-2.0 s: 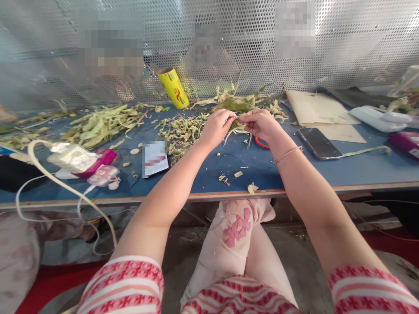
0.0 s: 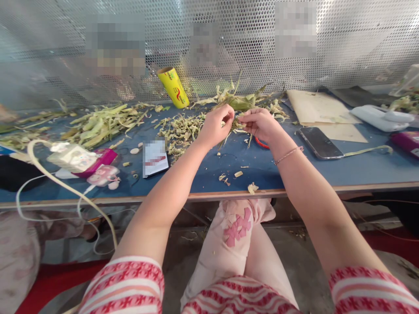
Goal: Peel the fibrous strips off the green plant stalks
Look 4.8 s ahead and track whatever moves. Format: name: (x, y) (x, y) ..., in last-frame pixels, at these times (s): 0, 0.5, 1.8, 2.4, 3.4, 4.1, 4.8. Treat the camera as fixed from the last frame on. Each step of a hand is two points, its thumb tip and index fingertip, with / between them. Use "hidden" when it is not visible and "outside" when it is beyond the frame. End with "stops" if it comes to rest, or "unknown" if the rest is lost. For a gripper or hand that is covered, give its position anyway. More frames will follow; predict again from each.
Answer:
left hand: (231, 118)/(236, 118) (230, 119)/(235, 121) (230, 115)/(232, 116) (228, 117)/(233, 118) (235, 115)/(233, 121) (230, 106)/(232, 112) (231, 113)/(229, 116)

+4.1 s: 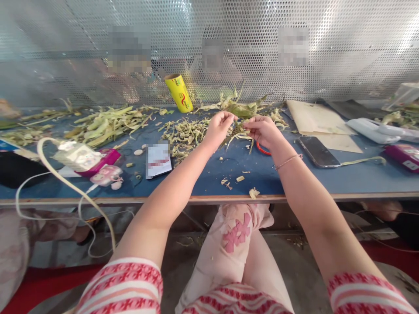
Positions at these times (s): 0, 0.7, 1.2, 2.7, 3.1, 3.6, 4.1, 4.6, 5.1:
left hand: (233, 114)/(235, 119) (234, 120)/(232, 123) (234, 125)/(233, 120) (233, 122)/(228, 130) (230, 120)/(224, 127) (223, 110)/(221, 110) (241, 122)/(236, 123) stops
right hand: (240, 124)/(250, 124) (237, 122)/(249, 124) (240, 119)/(250, 121) (241, 118)/(251, 122) (246, 113)/(256, 118) (244, 115)/(254, 118) (240, 124)/(248, 123) (237, 127)/(244, 119) (237, 123)/(244, 119)

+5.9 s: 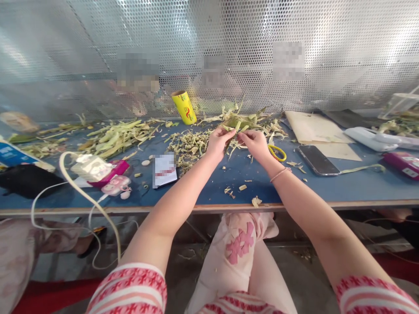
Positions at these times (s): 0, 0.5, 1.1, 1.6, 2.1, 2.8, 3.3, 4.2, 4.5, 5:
green plant stalk: (234, 138) (234, 139) (234, 141) (235, 140) (236, 139) (235, 137) (234, 137) (235, 142) (235, 143) (234, 150)
right hand: (237, 134)/(238, 141) (240, 138)/(238, 140) (243, 135)/(241, 137) (239, 134)/(240, 135) (241, 132)/(242, 134) (240, 135)/(238, 137) (241, 134)/(239, 136) (243, 133)/(241, 136) (240, 128)/(243, 138) (244, 123)/(249, 136)

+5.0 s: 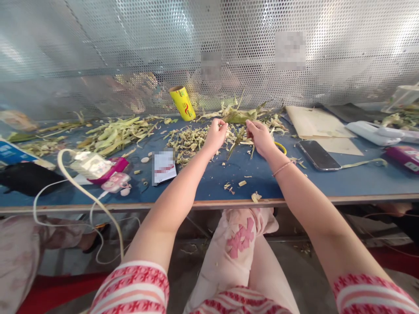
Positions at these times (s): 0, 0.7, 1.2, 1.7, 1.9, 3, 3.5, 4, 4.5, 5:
green plant stalk: (234, 146) (233, 147) (232, 148) (230, 153) (230, 155) (238, 147) stops
left hand: (229, 122)/(225, 126) (235, 128)/(225, 137) (231, 131)/(220, 135) (227, 134)/(217, 138) (223, 132)/(213, 136) (229, 129)/(217, 136) (225, 132)/(217, 138) (231, 133)/(222, 136) (235, 139)/(225, 130) (229, 128)/(220, 123)
right hand: (244, 117)/(248, 131) (245, 116)/(253, 130) (242, 130)/(256, 134) (245, 133)/(256, 137) (246, 133)/(256, 137) (238, 125)/(249, 136) (243, 125)/(250, 134) (244, 126)/(251, 131) (243, 137)/(237, 136) (242, 139)/(235, 138)

